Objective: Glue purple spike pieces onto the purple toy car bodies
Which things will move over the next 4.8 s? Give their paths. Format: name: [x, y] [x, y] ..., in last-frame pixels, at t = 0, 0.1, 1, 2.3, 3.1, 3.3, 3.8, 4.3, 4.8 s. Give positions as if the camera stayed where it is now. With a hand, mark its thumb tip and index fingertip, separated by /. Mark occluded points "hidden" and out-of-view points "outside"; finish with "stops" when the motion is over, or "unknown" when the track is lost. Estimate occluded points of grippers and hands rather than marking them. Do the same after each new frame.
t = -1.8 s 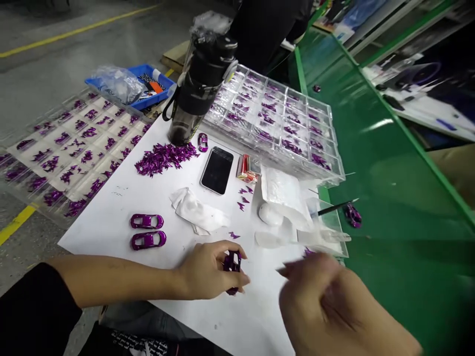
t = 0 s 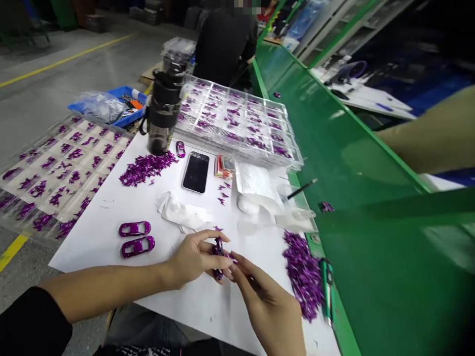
purple toy car body: [218, 257] [224, 260] [226, 258] [219, 257] [219, 253] [216, 252] [215, 250] [217, 250] [241, 262]
left hand: [243, 265]/[229, 244] [246, 268]/[231, 247] [232, 270]/[231, 245] [210, 257]/[223, 249] [210, 256]/[222, 246] [212, 256]/[219, 245] [214, 256]/[220, 245] [217, 255]/[223, 246] [239, 274]/[245, 254]
right hand: [233, 266]/[230, 255] [233, 269]/[227, 254] [227, 263]/[221, 255] [364, 215]/[376, 207] [249, 243]/[256, 235] [257, 247]/[267, 243] [247, 241]/[245, 237] [474, 295]/outside [350, 211]/[343, 211]

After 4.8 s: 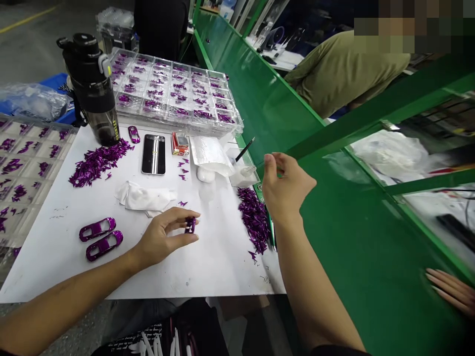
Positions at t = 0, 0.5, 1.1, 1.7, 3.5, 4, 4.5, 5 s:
purple toy car body: [190, 225] [203, 232] [234, 266] [417, 262] hidden hidden hidden hidden
purple toy car body: [264, 187] [264, 187] [264, 187] [315, 233] [173, 211] [172, 212] [172, 214] [179, 228]
white glue bottle: [206, 194] [206, 194] [206, 194] [206, 194] [235, 248] [234, 220] [234, 200] [206, 195]
left hand: [196, 236]/[200, 218] [201, 238]/[200, 218] [209, 265]/[207, 220] [206, 239]/[207, 231] [194, 220]/[182, 201] [192, 220]/[182, 202] [188, 217]/[181, 201] [195, 226]/[183, 213]
right hand: [270, 157]/[268, 159] [196, 249]/[199, 237] [229, 277]/[229, 276] [307, 232]/[309, 240] [212, 222]/[215, 239] unknown

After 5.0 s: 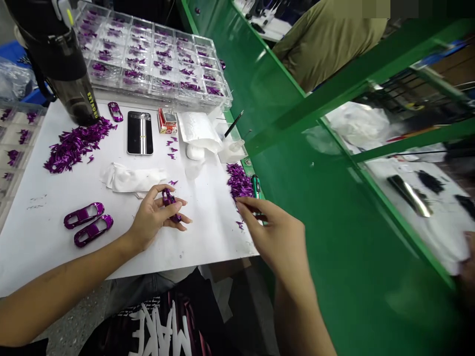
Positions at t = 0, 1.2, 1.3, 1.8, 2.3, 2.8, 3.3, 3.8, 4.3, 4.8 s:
purple toy car body: [170, 204] [168, 198] [167, 198] [168, 200] [169, 206] [175, 274] [160, 278] [154, 271] [157, 267] [155, 276]
left hand: [186, 201]/[173, 191] [175, 186]/[176, 189] [175, 187]/[175, 190] [172, 186]/[173, 189] [175, 195]/[179, 193] [190, 299]/[174, 237] [191, 295]/[187, 295] unknown
right hand: [235, 203]/[231, 200] [181, 203]/[172, 195] [181, 203]/[173, 195] [165, 206]/[167, 189] [172, 205]/[167, 196] [185, 283]/[181, 255] [171, 280]/[165, 266] [166, 272]/[166, 260] [161, 270]/[171, 261] [161, 278]/[166, 269]

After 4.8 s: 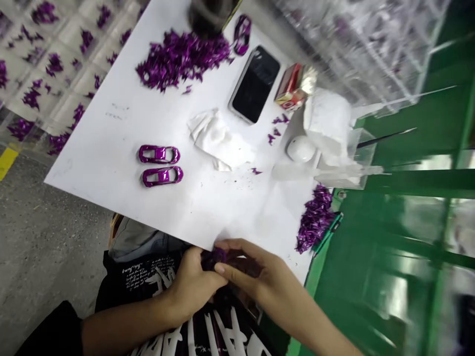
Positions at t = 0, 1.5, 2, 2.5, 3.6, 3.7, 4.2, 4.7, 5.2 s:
purple toy car body: [213, 258] [299, 202] [281, 186] [278, 182] [270, 183] [272, 193] [264, 207] [265, 205] [282, 197]
white glue bottle: [289, 172] [364, 188] [345, 222] [327, 253] [371, 177] [320, 165] [323, 165] [327, 164] [331, 164]
left hand: [233, 282]/[228, 258] [346, 204]/[295, 182] [316, 206]/[286, 168] [315, 202]/[284, 169] [296, 196]/[284, 172] [298, 213]/[287, 189] [278, 230]/[286, 210] [285, 231]/[281, 202] [333, 206]/[289, 179]
right hand: [216, 262]/[214, 252] outside/[380, 167] unknown

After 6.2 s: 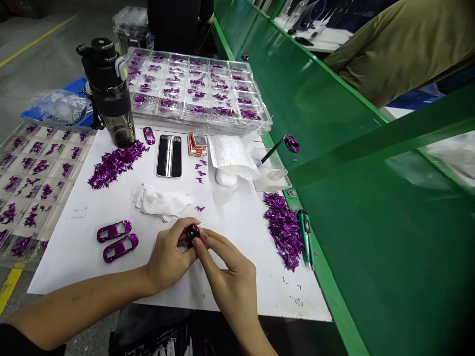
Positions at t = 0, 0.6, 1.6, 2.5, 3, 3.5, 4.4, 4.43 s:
purple toy car body: [191, 234] [196, 246] [192, 237] [188, 233] [187, 232] [193, 244] [201, 242] [201, 244]
thin metal pick: hidden hidden [217, 230] [209, 224] [221, 225] [307, 168] hidden hidden
left hand: [206, 245]/[201, 226] [207, 257]/[206, 215] [186, 242]/[193, 234] [193, 241]/[191, 231] [198, 239]/[193, 230] [205, 252]/[206, 237] [209, 247]/[203, 226] [211, 251]/[204, 230]
right hand: [199, 241]/[193, 233] [200, 250]/[193, 229] [228, 223]/[237, 210] [215, 225]/[219, 212] [243, 221]/[250, 212] [344, 157]/[340, 150] [201, 256]/[204, 246] [202, 259]/[204, 249]

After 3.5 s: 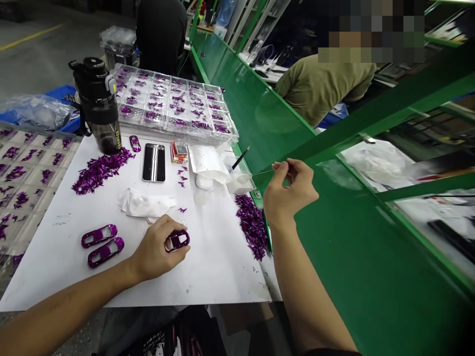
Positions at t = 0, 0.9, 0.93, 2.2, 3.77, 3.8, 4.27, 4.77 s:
purple toy car body: [177, 240] [183, 236] [183, 238] [283, 223] hidden hidden hidden hidden
purple toy car body: [237, 161] [237, 161] [237, 161] hidden [168, 216] [168, 216] [167, 216] [168, 220]
white glue bottle: [203, 199] [203, 199] [203, 199] [203, 199] [223, 251] [223, 251] [220, 221] [218, 196]
thin metal pick: [264, 172] hidden hidden hidden [241, 173] stops
left hand: [187, 247]/[188, 233] [190, 238]/[185, 222] [191, 241]/[186, 225] [193, 233]/[193, 220] [186, 225]/[178, 205] [186, 224]/[178, 205] [186, 224]/[178, 204] [182, 223]/[177, 208]
right hand: [285, 163]/[283, 158] [183, 249]/[186, 240] [184, 252]/[186, 243] [268, 232]/[289, 225] [200, 236]/[212, 254] [200, 236]/[213, 255] unknown

